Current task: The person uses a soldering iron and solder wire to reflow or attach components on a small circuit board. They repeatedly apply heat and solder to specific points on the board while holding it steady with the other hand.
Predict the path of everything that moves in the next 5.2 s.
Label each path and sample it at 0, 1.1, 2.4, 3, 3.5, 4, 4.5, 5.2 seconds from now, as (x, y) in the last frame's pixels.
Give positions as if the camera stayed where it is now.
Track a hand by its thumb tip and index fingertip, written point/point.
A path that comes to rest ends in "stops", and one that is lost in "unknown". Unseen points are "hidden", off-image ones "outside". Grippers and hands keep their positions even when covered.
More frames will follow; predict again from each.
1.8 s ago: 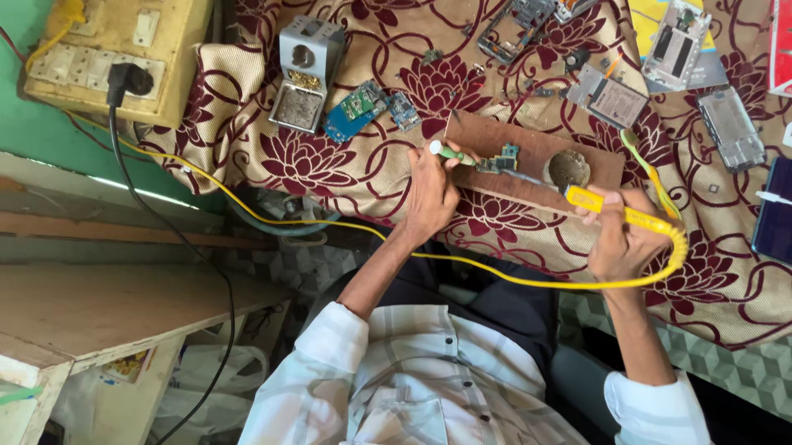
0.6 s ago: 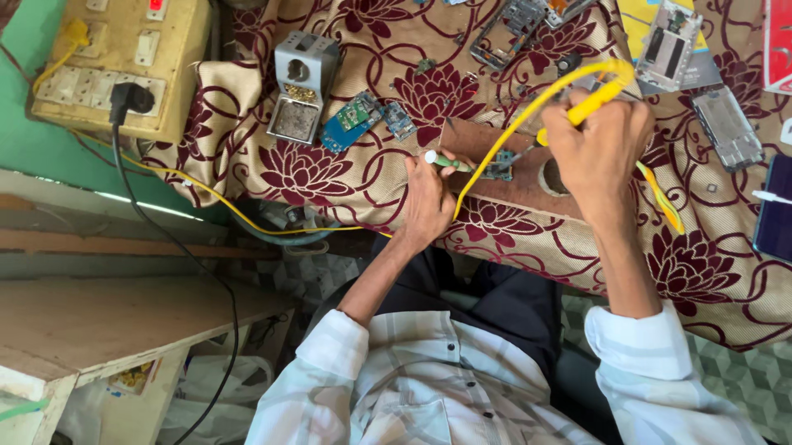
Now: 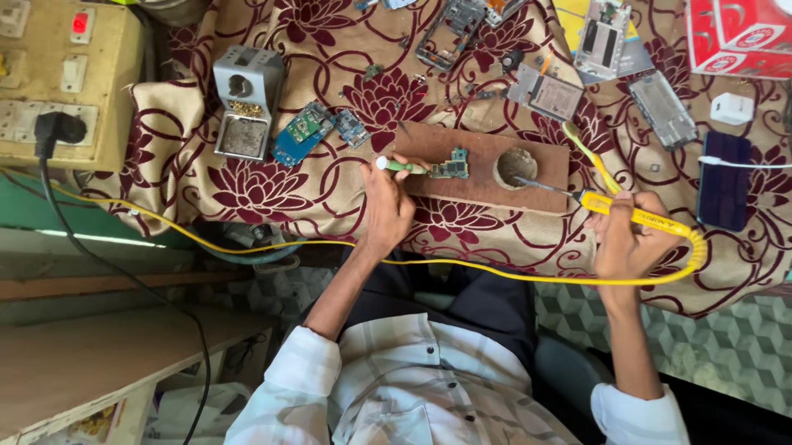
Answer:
yellow soldering iron: (596, 203) (525, 213) (509, 214) (491, 152) (495, 154) (510, 168) (508, 183) (511, 187)
green screwdriver with white cap: (400, 167) (393, 161) (398, 162) (396, 161) (393, 160) (409, 165) (411, 143) (409, 162)
left hand: (396, 192)/(402, 168) (391, 187)/(392, 161) (391, 182)/(397, 159) (389, 191)/(397, 163) (389, 182)/(394, 157) (402, 178)/(412, 161) (395, 164)/(409, 137) (393, 178)/(405, 151)
right hand: (622, 193)/(614, 215) (547, 230)/(538, 206) (530, 215)/(520, 205) (502, 139)/(519, 168) (501, 137)/(518, 166) (517, 152)/(525, 170) (512, 175)/(517, 183) (523, 181)/(521, 177)

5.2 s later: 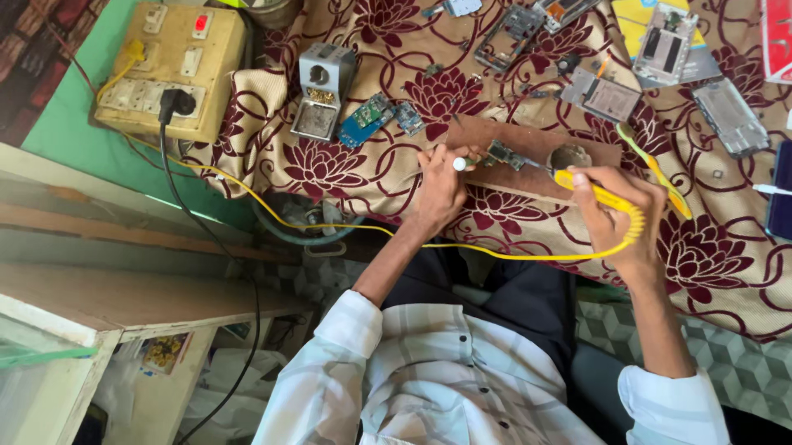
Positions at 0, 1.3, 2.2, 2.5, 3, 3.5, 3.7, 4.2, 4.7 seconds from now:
yellow soldering iron: (569, 180) (608, 210) (565, 215) (562, 216) (563, 216) (560, 215) (560, 217) (565, 226) (566, 225)
green screwdriver with white cap: (470, 162) (460, 165) (454, 167) (455, 169) stops
left hand: (453, 176)/(468, 151) (451, 183)/(463, 160) (441, 184)/(457, 164) stops
right hand: (581, 174)/(579, 173) (634, 226)/(622, 205) (580, 228)/(572, 208) (578, 227)/(570, 207) (578, 227)/(570, 209) (577, 225)/(566, 209) (576, 227)/(567, 211) (587, 234)/(571, 216) (587, 233)/(571, 219)

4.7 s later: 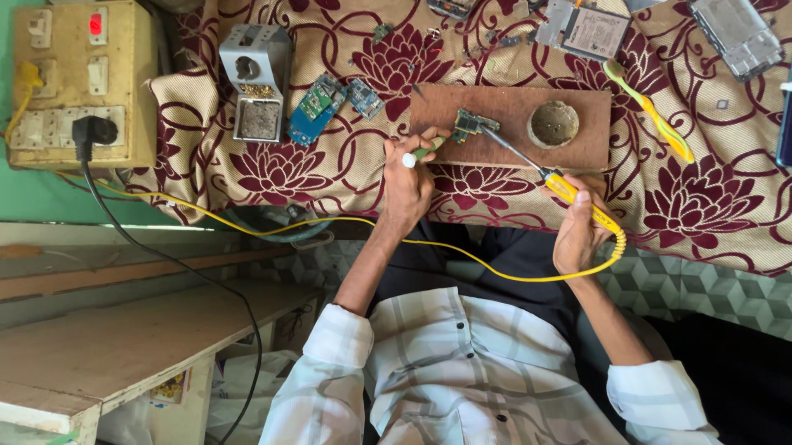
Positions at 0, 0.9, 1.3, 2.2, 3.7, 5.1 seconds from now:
yellow soldering iron: (561, 187) (581, 187) (580, 186) (574, 182) (647, 171) (563, 186)
right hand: (585, 195)/(567, 178) (612, 197)/(588, 182) (609, 194)/(586, 180) (600, 192)/(584, 177) (688, 161)/(655, 160) (587, 197)/(574, 182)

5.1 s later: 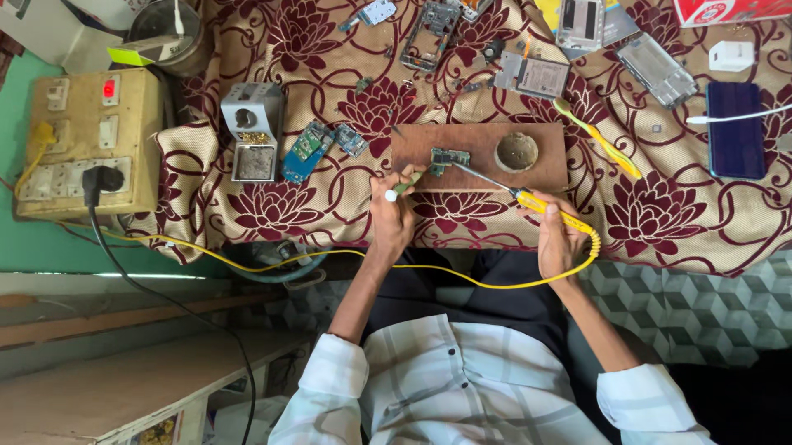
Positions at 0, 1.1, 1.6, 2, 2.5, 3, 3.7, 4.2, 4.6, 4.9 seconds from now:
yellow soldering iron: (531, 201) (498, 170) (490, 164) (535, 183) (549, 191) (550, 209) (553, 214) (550, 216) (555, 210) (561, 212)
green screwdriver with white cap: (403, 187) (412, 186) (411, 178) (410, 156) (408, 166) (438, 151) (416, 173) (412, 179) stops
small green circuit board: (449, 159) (449, 159) (447, 148) (453, 154) (461, 154) (465, 156) (458, 164) stops
left hand: (399, 197)/(405, 179) (405, 194)/(414, 171) (403, 186)/(409, 170) (406, 168)/(411, 152) (407, 179)/(411, 166) (423, 164)/(436, 145) (411, 183)/(416, 170) (409, 193)/(413, 176) stops
right hand: (553, 209)/(540, 197) (506, 165)/(504, 167) (493, 154)/(501, 170) (545, 178)/(537, 173) (561, 203)/(555, 187) (566, 219)/(558, 205) (578, 224)/(565, 210) (575, 218)/(562, 212) (583, 215)/(566, 210) (595, 216)/(578, 210)

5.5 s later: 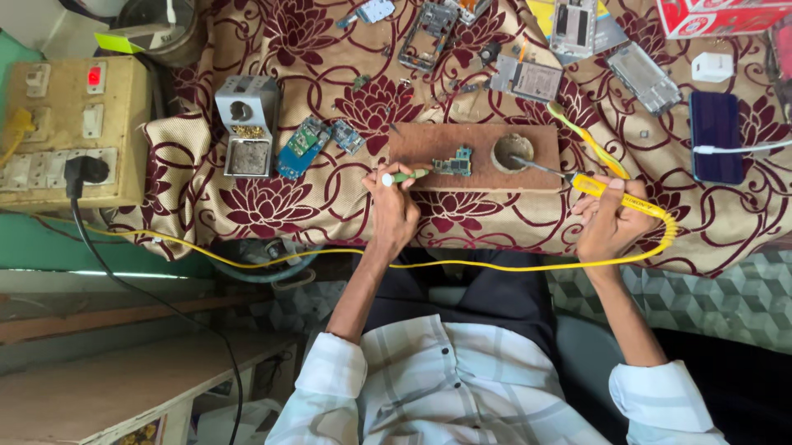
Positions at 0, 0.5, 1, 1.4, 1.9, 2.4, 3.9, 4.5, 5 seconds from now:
yellow soldering iron: (588, 185) (603, 181) (554, 195) (551, 197) (552, 204) (545, 182) (554, 191) (608, 218) (595, 218)
green screwdriver with white cap: (405, 177) (404, 173) (401, 177) (401, 180) (406, 184) (405, 171) (412, 171) (418, 178) (428, 145)
left hand: (400, 191)/(408, 173) (400, 187)/(407, 172) (399, 193)/(404, 176) (399, 194)/(406, 178) (401, 194)/(408, 175) (402, 175)/(410, 165) (409, 193)/(415, 169) (416, 185)/(422, 180) (424, 162)/(434, 141)
right hand: (618, 181)/(601, 185) (626, 192)/(611, 179) (585, 193)/(557, 188) (579, 198)/(554, 192) (576, 200)/(557, 194) (565, 173)/(550, 177) (569, 183)/(557, 195) (622, 243)/(621, 218) (598, 238)/(610, 221)

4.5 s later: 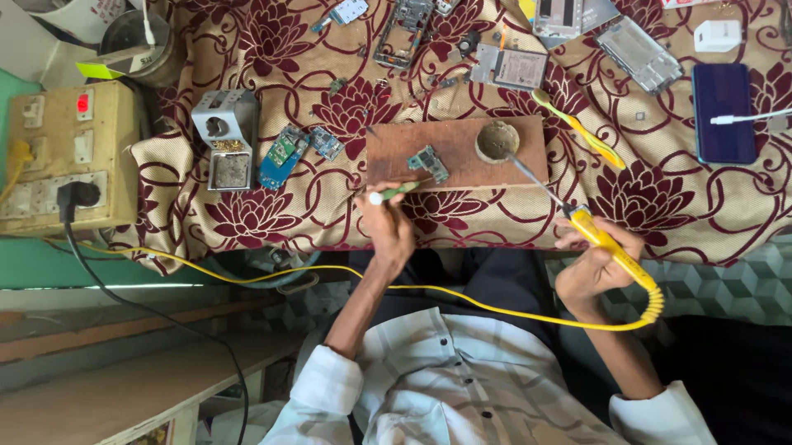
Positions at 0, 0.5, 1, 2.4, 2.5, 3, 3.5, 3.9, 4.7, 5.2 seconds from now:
yellow soldering iron: (585, 226) (574, 225) (565, 230) (598, 208) (610, 202) (593, 193) (564, 179) (557, 178) (545, 218) (535, 214)
green screwdriver with white cap: (392, 192) (402, 157) (395, 182) (388, 177) (400, 170) (401, 175) (401, 174) (401, 176) (406, 178) (407, 181)
small green circuit board: (428, 163) (444, 168) stops
left hand: (391, 198)/(396, 193) (400, 173)/(407, 152) (393, 190)/(392, 177) (389, 177)/(398, 172) (399, 168)/(407, 166) (399, 171)/(412, 168) (399, 172)/(408, 172) (403, 173)/(410, 172) (407, 177)/(410, 177) (411, 181)/(415, 180)
right hand: (599, 253)/(601, 225) (578, 247)/(590, 228) (571, 239)/(572, 221) (620, 224)/(612, 208) (634, 214)/(622, 200) (621, 197)/(602, 189) (591, 175)/(572, 175) (584, 169)/(567, 171) (571, 223)/(550, 209) (559, 223)/(541, 210)

